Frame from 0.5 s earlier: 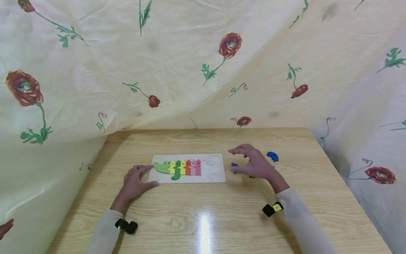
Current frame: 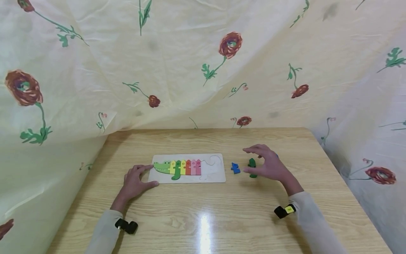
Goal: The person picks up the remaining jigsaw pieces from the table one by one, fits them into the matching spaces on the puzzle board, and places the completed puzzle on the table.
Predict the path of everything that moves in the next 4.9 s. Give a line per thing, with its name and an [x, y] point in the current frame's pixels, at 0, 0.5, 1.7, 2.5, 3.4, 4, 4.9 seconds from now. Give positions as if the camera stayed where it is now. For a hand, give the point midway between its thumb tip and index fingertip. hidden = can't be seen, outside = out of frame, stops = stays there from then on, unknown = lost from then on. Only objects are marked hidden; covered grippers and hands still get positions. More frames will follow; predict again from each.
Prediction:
dark green crocodile leg puzzle piece: [252, 167] [252, 167] [252, 167] [252, 165] [248, 161] [236, 156] [217, 155]
right hand: [250, 160] [261, 161] [259, 167] [258, 168] [255, 163] [243, 158] [223, 157]

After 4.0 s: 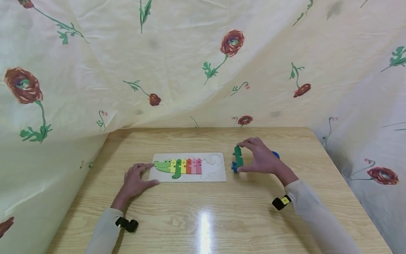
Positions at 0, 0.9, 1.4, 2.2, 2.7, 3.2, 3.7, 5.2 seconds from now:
dark green crocodile leg puzzle piece: [239, 157] [218, 156] [209, 159] [205, 166] stops
right hand: [244, 158] [223, 157] [215, 160] [210, 166] [210, 168] [209, 169] [209, 169] [214, 157]

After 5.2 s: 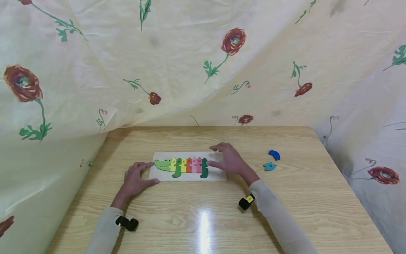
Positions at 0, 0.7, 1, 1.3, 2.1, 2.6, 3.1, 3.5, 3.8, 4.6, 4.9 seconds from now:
blue notched puzzle piece: [237, 166] [237, 166] [237, 166] [237, 166] [237, 166] [237, 166] [237, 166] [237, 166] [237, 165] [232, 159] [226, 159]
right hand: [215, 156] [231, 149] [236, 151] [242, 155] [243, 167] [243, 167] [243, 168] [243, 168] [243, 168] [239, 162] [232, 162]

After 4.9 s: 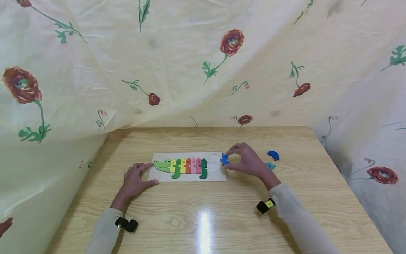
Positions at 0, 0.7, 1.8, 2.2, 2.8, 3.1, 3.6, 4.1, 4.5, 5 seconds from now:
blue notched puzzle piece: [225, 159] [214, 163] [210, 166] stops
right hand: [231, 162] [221, 166] [216, 169] [216, 169] [216, 169] [217, 168] [223, 165] [245, 160] [263, 160] [274, 164]

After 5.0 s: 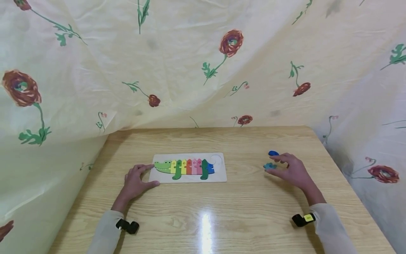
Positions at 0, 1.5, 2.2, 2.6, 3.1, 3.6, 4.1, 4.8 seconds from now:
light blue puzzle piece: [270, 167] [270, 167] [269, 167] [269, 167] [269, 166] [263, 159] [251, 153] [232, 155]
right hand: [275, 164] [276, 168] [276, 168] [276, 168] [276, 166] [270, 160] [257, 155] [237, 157]

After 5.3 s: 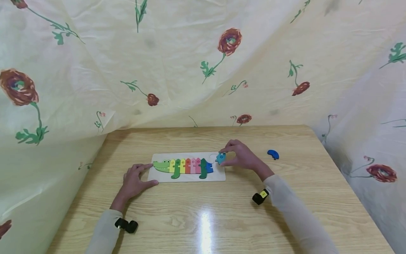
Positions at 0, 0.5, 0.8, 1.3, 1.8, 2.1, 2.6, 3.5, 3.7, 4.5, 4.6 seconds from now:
light blue puzzle piece: [221, 158] [218, 161] [217, 163] [216, 164] stops
right hand: [227, 160] [223, 163] [222, 165] [221, 165] [221, 166] [221, 166] [222, 166] [236, 156] [244, 153] [274, 149] [276, 149]

